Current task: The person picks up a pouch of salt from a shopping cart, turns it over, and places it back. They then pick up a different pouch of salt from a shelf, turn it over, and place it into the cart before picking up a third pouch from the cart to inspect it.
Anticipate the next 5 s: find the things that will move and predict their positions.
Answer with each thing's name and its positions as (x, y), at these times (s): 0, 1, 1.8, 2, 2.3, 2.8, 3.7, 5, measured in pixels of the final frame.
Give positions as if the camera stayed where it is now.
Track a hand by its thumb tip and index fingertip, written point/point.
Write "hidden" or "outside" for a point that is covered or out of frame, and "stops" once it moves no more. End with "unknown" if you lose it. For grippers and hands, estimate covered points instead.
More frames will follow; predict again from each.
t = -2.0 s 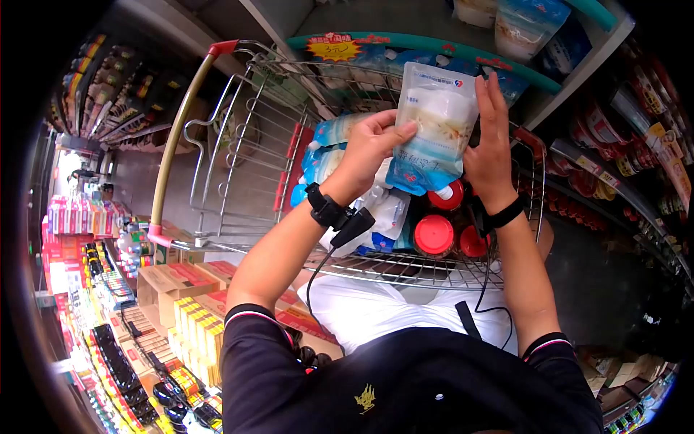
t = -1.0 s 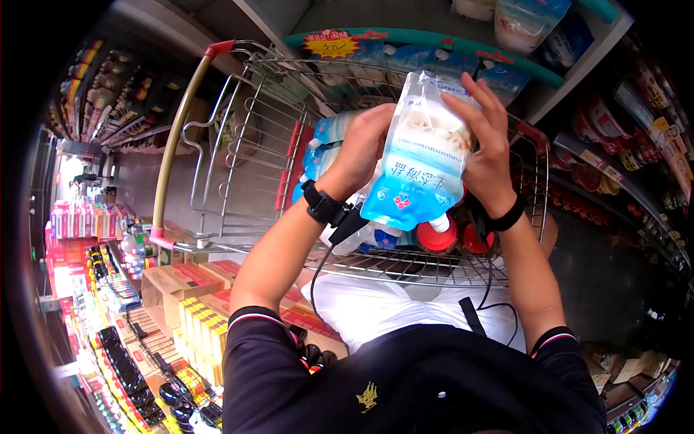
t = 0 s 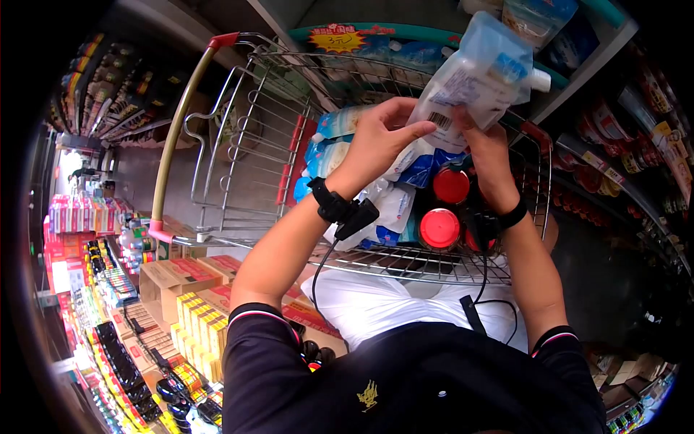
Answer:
light blue spouted salt pouch: (475, 82) (436, 88) (437, 128) (430, 115) (431, 121) (425, 121) (443, 113) (421, 122)
left hand: (431, 127)/(428, 112) (425, 117)/(424, 105) (424, 118)/(429, 121) (416, 111)/(423, 112) (415, 107)/(422, 110) (404, 98)/(410, 101) (404, 98)/(403, 89) (399, 99)/(437, 118)
right hand: (457, 112)/(453, 107) (430, 152)/(436, 125) (463, 108)/(458, 104) (449, 117)/(442, 114) (444, 120)/(437, 118) (441, 122)/(433, 115) (460, 111)/(451, 109) (458, 113)/(457, 102)

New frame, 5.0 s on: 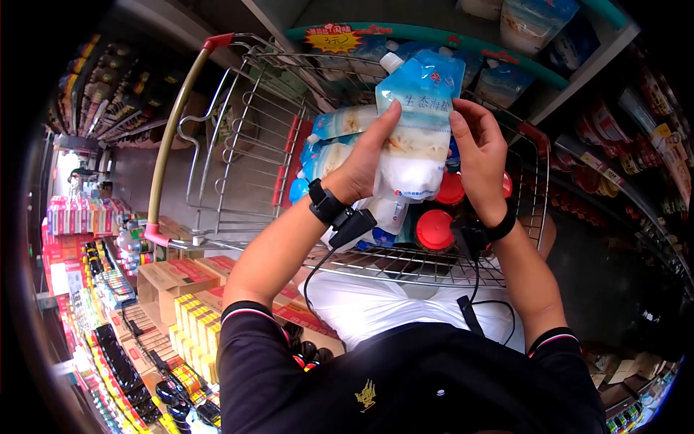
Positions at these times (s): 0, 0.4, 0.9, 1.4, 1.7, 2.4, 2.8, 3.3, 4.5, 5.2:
light blue spouted salt pouch: (418, 125) (413, 114) (422, 94) outside outside (480, 1) stops
left hand: (395, 102)/(434, 120) (395, 97)/(434, 108) (420, 116)/(412, 97) outside outside (474, 12)/outside unknown
right hand: (456, 116)/(455, 104) (443, 120)/(452, 103) (435, 132)/(446, 101) (496, 5)/outside (480, 8)/outside unknown

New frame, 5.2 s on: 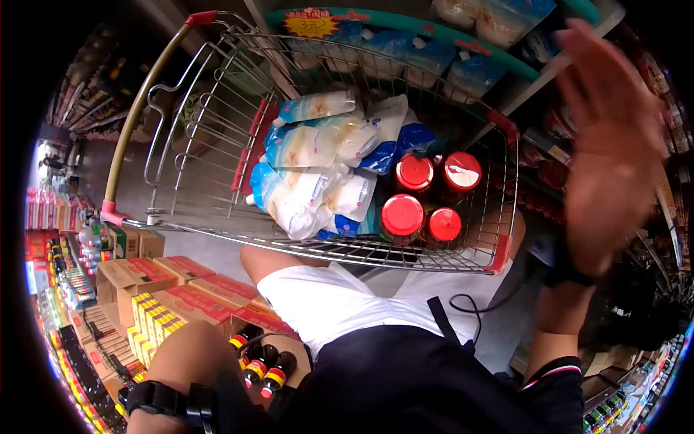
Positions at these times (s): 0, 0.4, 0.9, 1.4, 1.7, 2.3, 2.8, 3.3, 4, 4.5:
white and dark blue salt pouch: (385, 135) (385, 135) (388, 127) (389, 122) (406, 131) (407, 83) (418, 90) (411, 94) (420, 82) (413, 86)
right hand: (629, 118)/(592, 56) (402, 128)/(397, 126) (389, 144)/(396, 168) (390, 146)/(398, 158) (424, 125)/(427, 141) (445, 104)/(443, 109) (416, 122)/(419, 108) (419, 125)/(418, 111) (436, 107)/(435, 99) (431, 111)/(430, 105)

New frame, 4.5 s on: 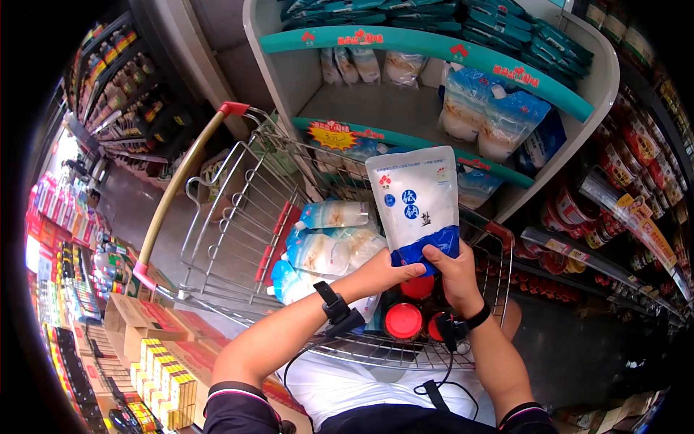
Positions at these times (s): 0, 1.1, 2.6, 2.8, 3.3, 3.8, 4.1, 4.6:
white and dark blue salt pouch: (418, 209) (413, 206) (425, 212) (418, 204) (405, 201) (408, 215) (419, 225) (429, 225)
left hand: (425, 266)/(424, 258) (416, 259)/(411, 251) (411, 254)/(409, 242) (413, 248)/(411, 244) (410, 237)/(408, 226) (396, 241)/(387, 229) (405, 246)/(402, 230) (406, 238)/(404, 222)
right hand: (427, 246)/(428, 237) (432, 239)/(438, 216) (445, 232)/(446, 216) (437, 235)/(438, 221) (434, 235)/(431, 226) (437, 235)/(439, 224) (447, 237)/(449, 226) (455, 233)/(458, 220)

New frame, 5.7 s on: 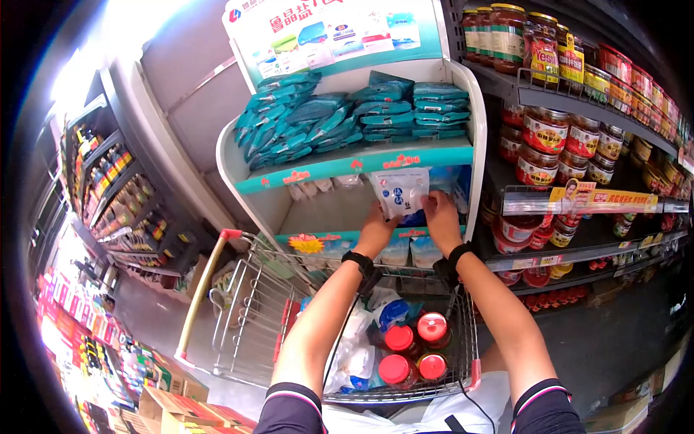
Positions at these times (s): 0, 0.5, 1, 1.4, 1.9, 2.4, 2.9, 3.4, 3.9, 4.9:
white and dark blue salt pouch: (389, 308) (389, 308) (376, 311) (377, 305) (366, 299) (355, 289) (383, 303) (379, 314) (366, 305) (372, 295)
left hand: (396, 222)/(386, 207) (343, 285)/(339, 278) (370, 324)/(363, 314) (377, 319)/(375, 313) (365, 299)/(383, 309) (347, 289)/(358, 286) (371, 301)/(375, 298) (362, 297)/(370, 297) (339, 286)/(350, 292) (364, 296)/(374, 298)
right hand: (425, 200)/(431, 195) (419, 255)/(425, 246) (389, 307)/(398, 298) (392, 304)/(400, 296) (387, 298)/(391, 286) (395, 289)/(397, 280) (404, 282)/(396, 287) (397, 287)/(391, 294) (380, 302)/(380, 297) (382, 298)/(381, 300)

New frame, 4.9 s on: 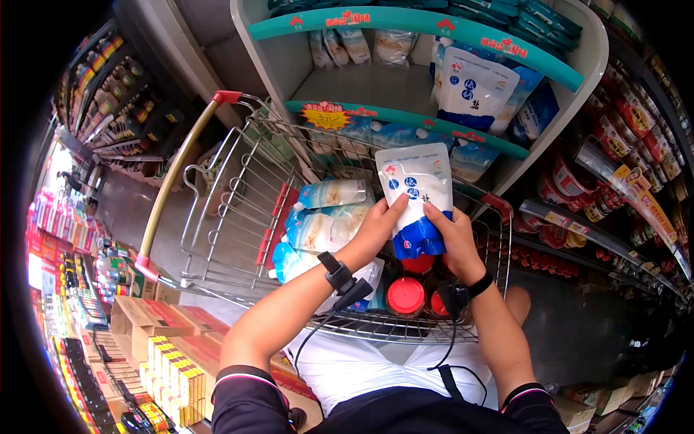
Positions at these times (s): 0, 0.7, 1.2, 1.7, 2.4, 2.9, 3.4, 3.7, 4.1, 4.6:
white and dark blue salt pouch: (418, 200) (405, 213) (403, 226) (402, 214) (408, 231) (403, 212) (406, 203) (408, 197) (415, 198) (427, 205)
left hand: (404, 197)/(410, 204) (396, 199)/(407, 210) (391, 212)/(405, 222) (401, 212)/(404, 216) (400, 214)/(408, 223) (404, 212)/(406, 213) (407, 211)/(409, 208) (407, 203)/(409, 198) (412, 206)/(412, 200) (414, 216)/(414, 199)
right hand: (430, 206)/(422, 208) (428, 207)/(415, 217) (422, 216)/(410, 222) (419, 217)/(410, 224) (421, 220)/(408, 223) (411, 229)/(406, 214) (416, 217)/(413, 206) (417, 218)/(419, 199) (420, 215)/(421, 200) (424, 214)/(426, 199)

